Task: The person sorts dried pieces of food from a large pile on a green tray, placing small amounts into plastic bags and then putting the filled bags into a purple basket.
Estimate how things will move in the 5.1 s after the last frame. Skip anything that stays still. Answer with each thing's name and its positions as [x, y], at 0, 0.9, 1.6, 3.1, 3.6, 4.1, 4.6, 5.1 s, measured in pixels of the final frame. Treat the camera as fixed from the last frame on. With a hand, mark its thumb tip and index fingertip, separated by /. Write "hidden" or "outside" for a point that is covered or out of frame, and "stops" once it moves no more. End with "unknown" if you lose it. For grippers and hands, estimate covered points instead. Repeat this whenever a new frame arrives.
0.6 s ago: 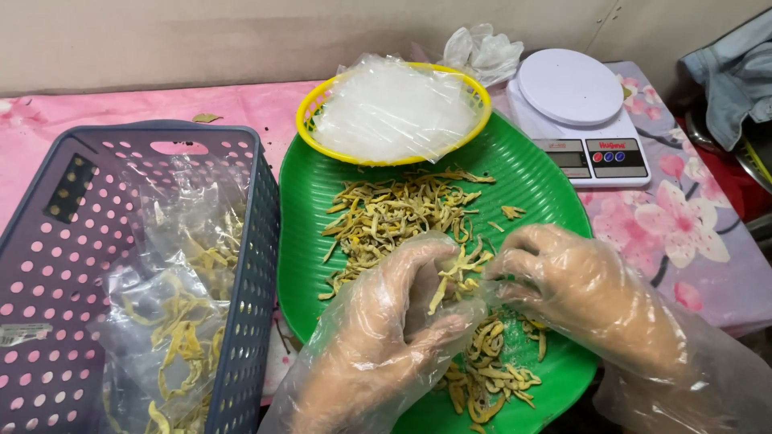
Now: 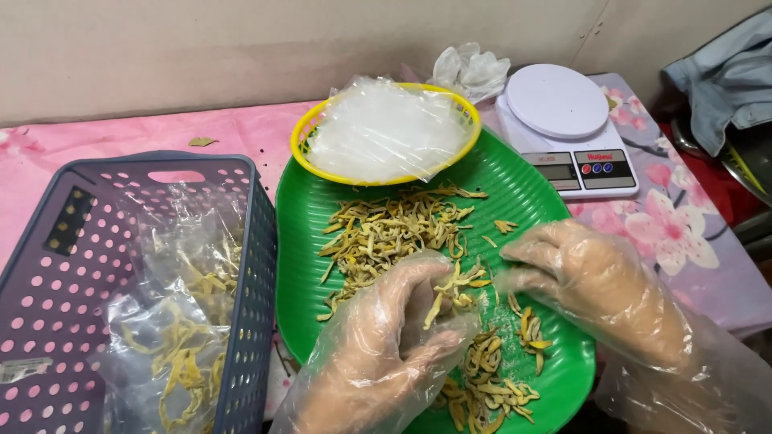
small clear plastic bag: [454, 307] [453, 311] [447, 314] [445, 272] [451, 277] [447, 261] [436, 259] [444, 272]
small bunch of dried yellow strips: [452, 291] [454, 294] [450, 305] [448, 311] [436, 309] [429, 280] [420, 278] [425, 296]
left hand: [457, 336]/[449, 279] [458, 338]/[451, 280] [461, 337]/[457, 291] [425, 292]/[442, 314] [454, 339]/[440, 286] [430, 302]/[433, 323] [438, 311]/[440, 350] [442, 312]/[454, 303]
right hand: [511, 284]/[507, 255] [528, 282]/[523, 276] [482, 303]/[460, 257] [461, 283]/[481, 278] [474, 340]/[457, 322] [457, 308]/[473, 310] [470, 299]/[446, 279] [477, 296]/[459, 294]

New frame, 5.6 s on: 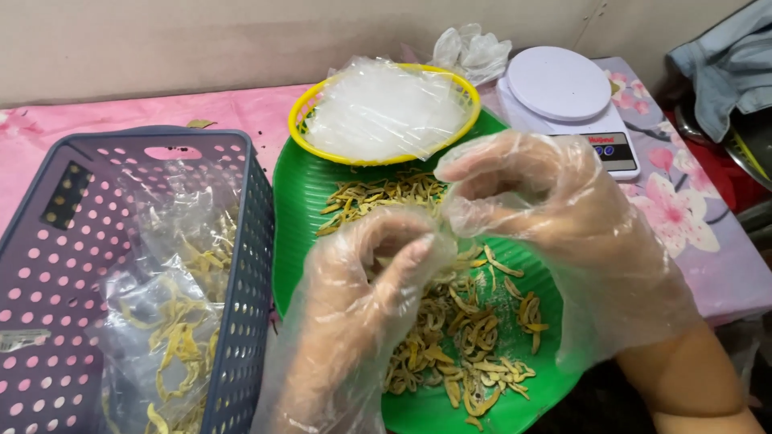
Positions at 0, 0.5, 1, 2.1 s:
small bunch of dried yellow strips: [449, 263] [434, 262] [434, 265] [426, 267]
left hand: [434, 243]/[445, 242] [411, 213]/[428, 238] [402, 212]/[418, 240] [426, 225]/[431, 246]
right hand: [460, 221]/[448, 168] [431, 206]/[446, 228] [448, 238]/[410, 212] [439, 277]/[413, 263]

